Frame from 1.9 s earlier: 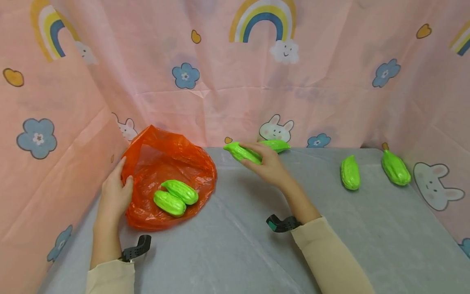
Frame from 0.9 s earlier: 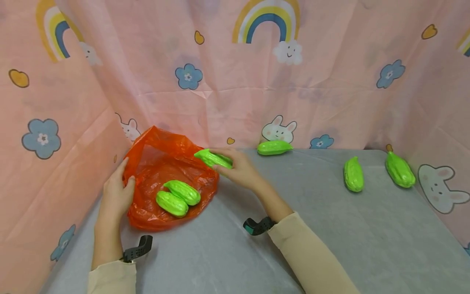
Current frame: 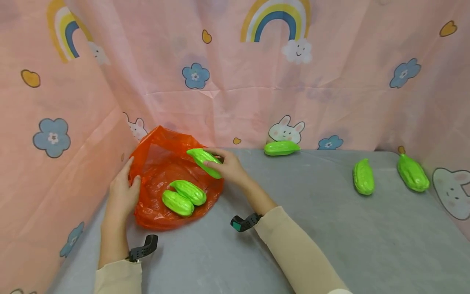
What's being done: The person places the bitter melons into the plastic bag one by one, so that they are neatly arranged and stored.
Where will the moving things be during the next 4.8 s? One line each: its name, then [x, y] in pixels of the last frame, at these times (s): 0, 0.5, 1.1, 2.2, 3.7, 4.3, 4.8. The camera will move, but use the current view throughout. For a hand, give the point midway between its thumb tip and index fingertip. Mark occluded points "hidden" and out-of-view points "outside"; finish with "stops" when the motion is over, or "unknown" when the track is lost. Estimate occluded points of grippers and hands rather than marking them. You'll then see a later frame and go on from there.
green bitter melon: [206, 162] [200, 171] [196, 176] [195, 180] [199, 181] stops
right hand: [210, 156] [203, 166] [199, 170] [199, 176] [256, 154] [305, 145] [343, 155]

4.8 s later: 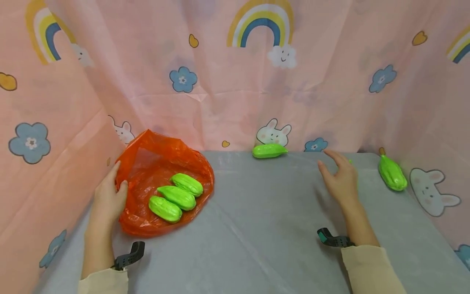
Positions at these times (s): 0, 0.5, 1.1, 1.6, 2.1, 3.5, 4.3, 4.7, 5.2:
green bitter melon: [347, 176] [347, 176] [345, 174] [348, 175] [346, 177] [341, 176] [340, 167] [319, 158] [275, 153]
right hand: [327, 156] [346, 163] [346, 169] [352, 171] [356, 171] [345, 172] [345, 161] [324, 152] [279, 148]

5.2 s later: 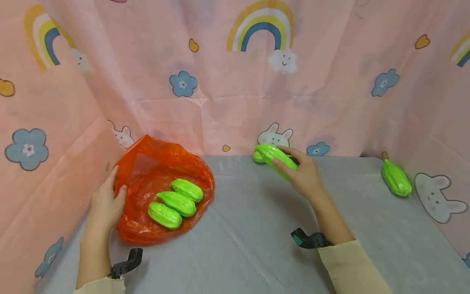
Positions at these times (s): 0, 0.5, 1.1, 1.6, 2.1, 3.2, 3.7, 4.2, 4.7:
green bitter melon: [277, 159] [248, 151] [217, 155] [194, 166] [188, 172] [179, 185] [179, 184] [181, 188] [182, 188]
right hand: [281, 153] [252, 146] [221, 152] [197, 163] [192, 168] [182, 180] [182, 180] [190, 173] [219, 162]

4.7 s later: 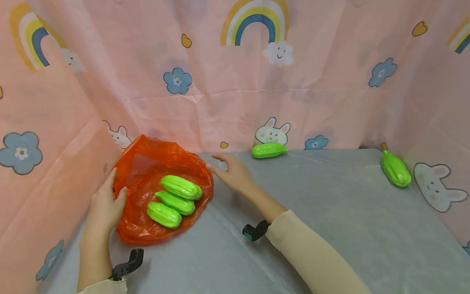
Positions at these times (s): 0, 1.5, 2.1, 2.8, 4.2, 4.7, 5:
green bitter melon: [395, 169] [395, 169] [395, 169] [395, 169] [396, 167] [391, 165] [385, 165]
right hand: [217, 160] [324, 146] [355, 149] [385, 154] [402, 166] [399, 169] [393, 170]

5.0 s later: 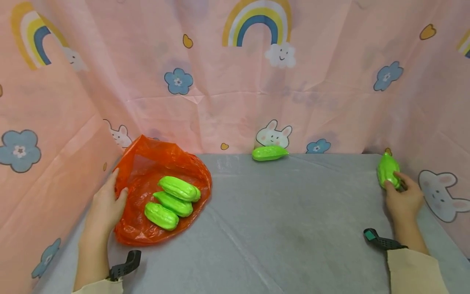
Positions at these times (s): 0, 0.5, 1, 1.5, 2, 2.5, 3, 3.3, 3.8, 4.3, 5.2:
green bitter melon: [389, 171] [366, 171] [357, 173] [352, 175] [347, 177] [348, 178] [344, 173] [337, 169] [318, 163] [294, 164] [247, 161]
right hand: [397, 176] [376, 173] [369, 169] [363, 171] [360, 169] [352, 171] [349, 167] [342, 161] [324, 155] [298, 155] [254, 153]

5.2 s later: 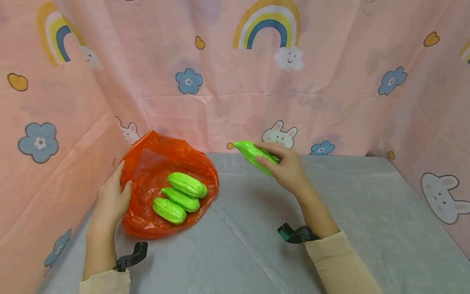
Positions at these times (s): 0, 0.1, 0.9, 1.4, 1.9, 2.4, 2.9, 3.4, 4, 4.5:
green bitter melon: [257, 157] [250, 157] [204, 157] [194, 166] [180, 174] [169, 187] [166, 195] [169, 195] stops
right hand: [262, 151] [256, 151] [211, 152] [200, 161] [186, 170] [173, 186] [169, 192] [172, 193] [174, 192] [174, 189]

